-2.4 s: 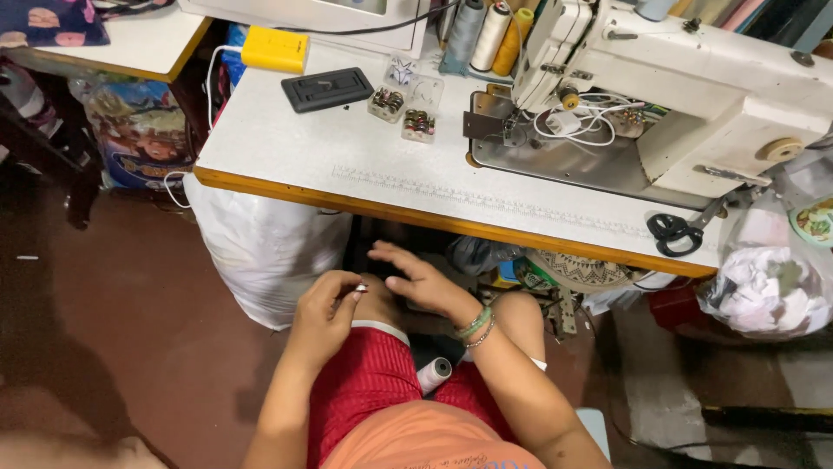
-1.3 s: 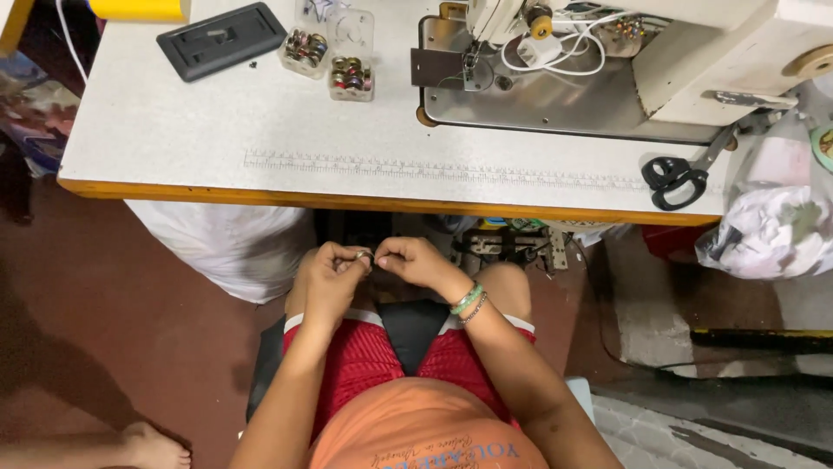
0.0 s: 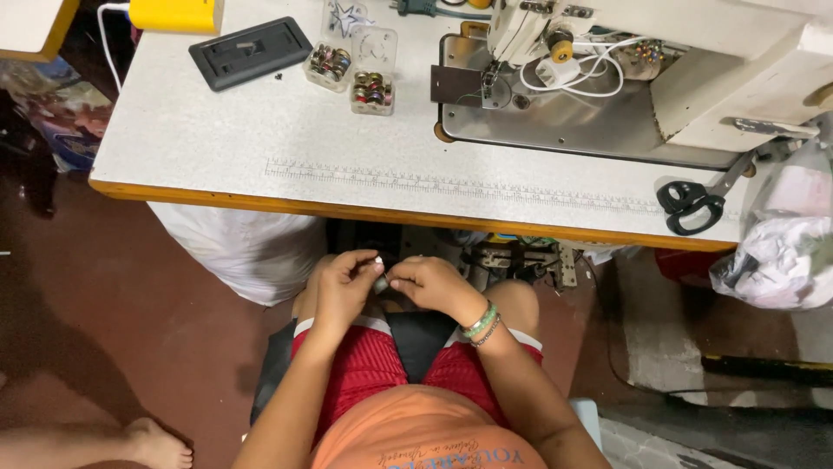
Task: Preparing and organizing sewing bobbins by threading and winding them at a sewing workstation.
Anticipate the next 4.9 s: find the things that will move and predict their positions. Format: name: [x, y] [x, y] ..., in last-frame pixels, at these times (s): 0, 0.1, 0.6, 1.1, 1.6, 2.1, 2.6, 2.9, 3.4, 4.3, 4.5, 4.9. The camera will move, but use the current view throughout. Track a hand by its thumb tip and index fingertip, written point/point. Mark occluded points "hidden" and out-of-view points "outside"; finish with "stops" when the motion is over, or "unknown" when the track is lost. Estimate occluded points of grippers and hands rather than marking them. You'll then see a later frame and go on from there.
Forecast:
white thread spool: [380, 284] [380, 284] hidden hidden hidden hidden [517, 256] [494, 272] [466, 200] [435, 153] stops
small metal bobbin: [379, 261] [383, 264] [392, 279] [428, 227] [430, 175] [431, 182] [433, 174] [412, 150] [189, 313] [377, 331] [409, 334] [431, 333]
left hand: [381, 265]/[377, 253] [385, 268]/[382, 256] [395, 280]/[399, 271] [419, 238]/[432, 228] [418, 185]/[428, 171] [421, 189]/[426, 182] [432, 177]/[436, 164] [408, 148]/[412, 136] [185, 325]/[170, 305] [375, 342]/[378, 324] [409, 343]/[409, 325] [422, 345]/[428, 333]
right hand: [389, 283]/[388, 283] [391, 279]/[389, 280] [398, 269]/[397, 268] [431, 285]/[434, 276] [449, 246]/[455, 245] [479, 214]/[490, 213] [497, 236]/[517, 236] [476, 267]/[512, 257] [433, 207]/[467, 169] [485, 237]/[489, 210] [424, 318]/[387, 271] [444, 338]/[437, 336]

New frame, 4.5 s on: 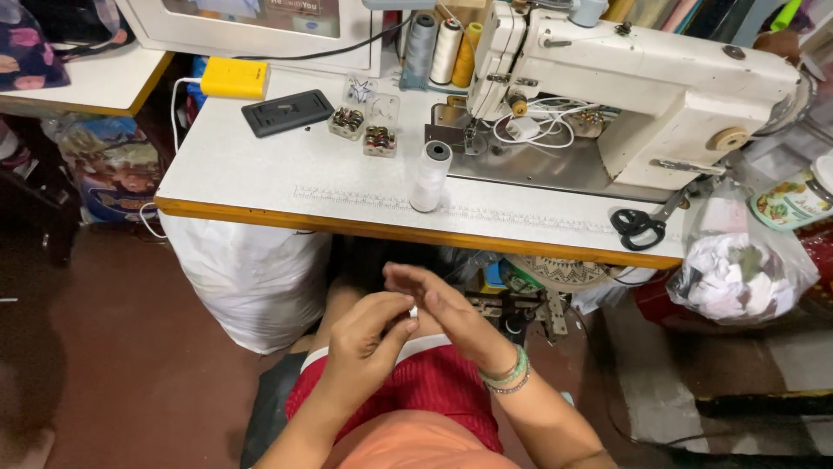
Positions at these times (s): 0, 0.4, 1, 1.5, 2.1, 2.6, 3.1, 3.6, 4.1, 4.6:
small metal bobbin: [413, 311] [431, 317] [421, 311] [454, 341] [460, 340] [429, 308] [467, 330] [441, 306] [456, 306] [448, 265]
left hand: [413, 319]/[413, 304] [424, 328]/[429, 317] [414, 327]/[420, 309] [445, 363]/[453, 344] [454, 360]/[458, 345] [420, 329]/[427, 310] [455, 349]/[466, 334] [431, 326]/[440, 311] [445, 329]/[455, 310] [443, 279]/[448, 264]
right hand: [425, 294]/[393, 268] [442, 319]/[436, 323] [437, 359]/[456, 367] [466, 323]/[454, 327] [455, 299]/[451, 304] [457, 355]/[463, 366] [462, 297]/[460, 301] [469, 341]/[450, 332] [449, 295]/[447, 297] [461, 270]/[462, 278]

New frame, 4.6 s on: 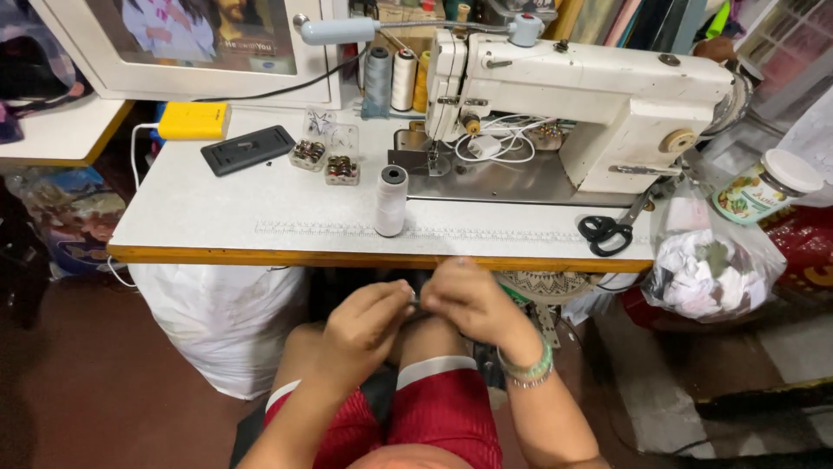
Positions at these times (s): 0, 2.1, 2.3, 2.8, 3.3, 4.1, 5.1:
small metal bobbin: [411, 294] [340, 260] [326, 262] [346, 275] [349, 285] [365, 290] [386, 320]
left hand: [407, 310]/[410, 294] [335, 269]/[329, 257] [323, 269]/[315, 257] [345, 284]/[337, 268] [348, 292]/[343, 276] [365, 298]/[361, 282] [387, 336]/[387, 318]

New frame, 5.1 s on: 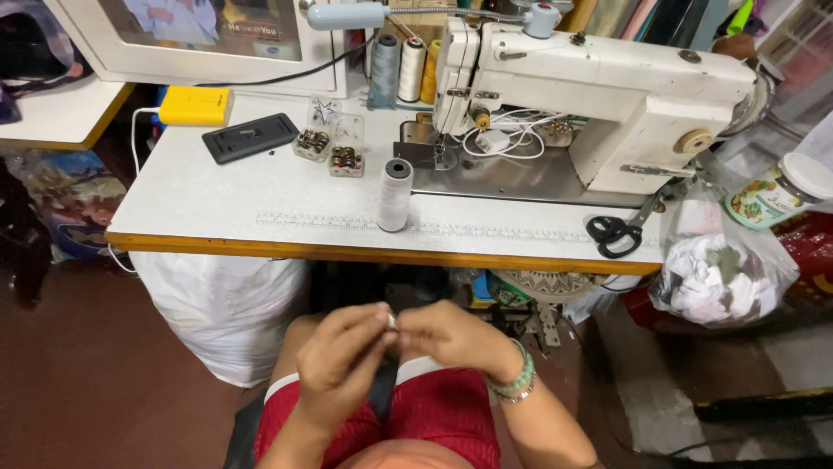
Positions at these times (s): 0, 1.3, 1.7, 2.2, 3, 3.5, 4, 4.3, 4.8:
small metal bobbin: [391, 320] [395, 338] [416, 356] [411, 362] [391, 349] [394, 352] [404, 368] [402, 369] [388, 352]
left hand: [391, 337]/[391, 319] [394, 357]/[396, 340] [407, 370]/[411, 351] [406, 379]/[408, 358] [391, 367]/[393, 349] [392, 370]/[392, 352] [399, 377]/[398, 363] [398, 377]/[398, 363] [388, 365]/[388, 351]
right hand: [399, 332]/[413, 341] [421, 377]/[437, 379] [425, 357]/[439, 366] [412, 353]/[433, 360] [413, 376]/[407, 372] [408, 363]/[424, 369] [405, 339]/[413, 347] [409, 340]/[414, 347] [390, 378]/[406, 373]

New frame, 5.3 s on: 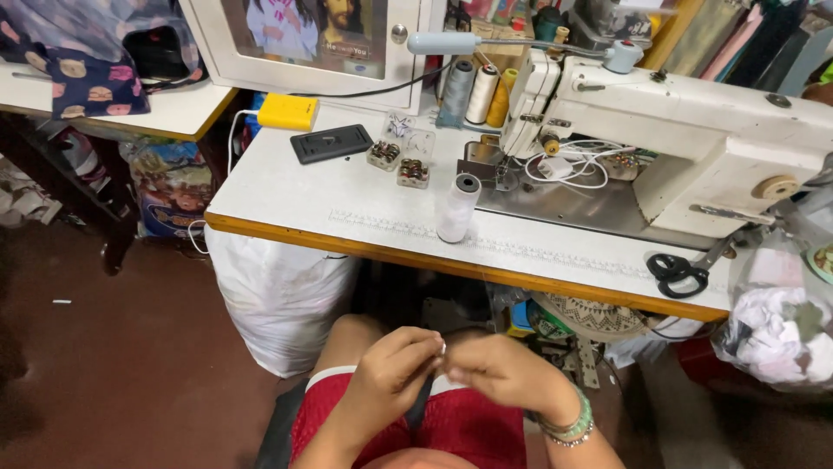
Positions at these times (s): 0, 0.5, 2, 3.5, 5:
small metal bobbin: [441, 348] [447, 355] [373, 297] [484, 342] [493, 326]
left hand: [440, 361]/[443, 349] [442, 364]/[444, 352] [370, 304]/[368, 290] [477, 389]/[483, 387] [494, 315]/[493, 316]
right hand: [449, 373]/[465, 381] [458, 329]/[459, 339] [399, 357]/[408, 353] [488, 352]/[490, 341] [494, 335]/[492, 324]

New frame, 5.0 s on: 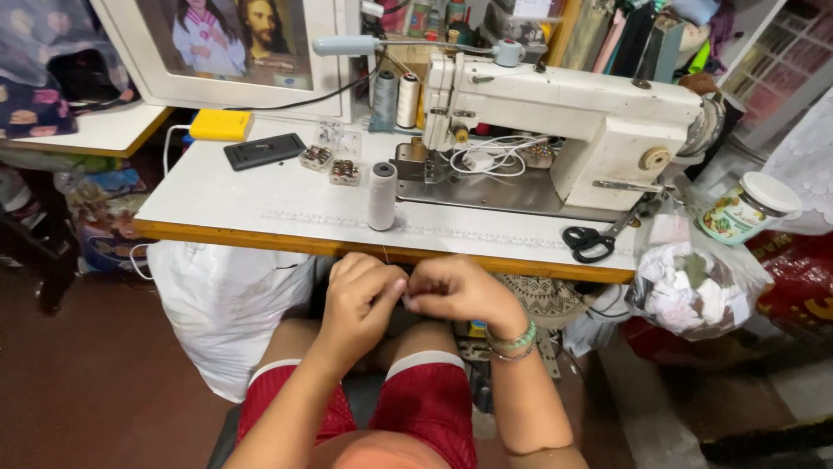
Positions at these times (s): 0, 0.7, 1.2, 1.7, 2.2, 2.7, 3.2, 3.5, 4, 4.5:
white thread spool: [383, 197] [383, 197] [383, 197] [383, 197] [388, 240] [312, 313] [264, 334] [228, 348] [283, 284] [338, 270]
small metal bobbin: [407, 294] [413, 261] [406, 280] [433, 255] [535, 279] [734, 307] [655, 283] [618, 272] [567, 256] [376, 311]
left hand: [405, 282]/[405, 284] [406, 272]/[410, 277] [404, 268]/[405, 269] [392, 243]/[365, 198] [388, 248]/[388, 217] [309, 316]/[310, 288] [265, 339]/[260, 314] [229, 358]/[221, 334] [287, 289]/[269, 258] [331, 258]/[331, 232]
right hand: [409, 303]/[407, 292] [414, 271]/[413, 258] [408, 285]/[406, 272] [442, 257]/[440, 244] [546, 287]/[541, 269] [737, 332]/[735, 292] [827, 388]/[825, 356] unknown

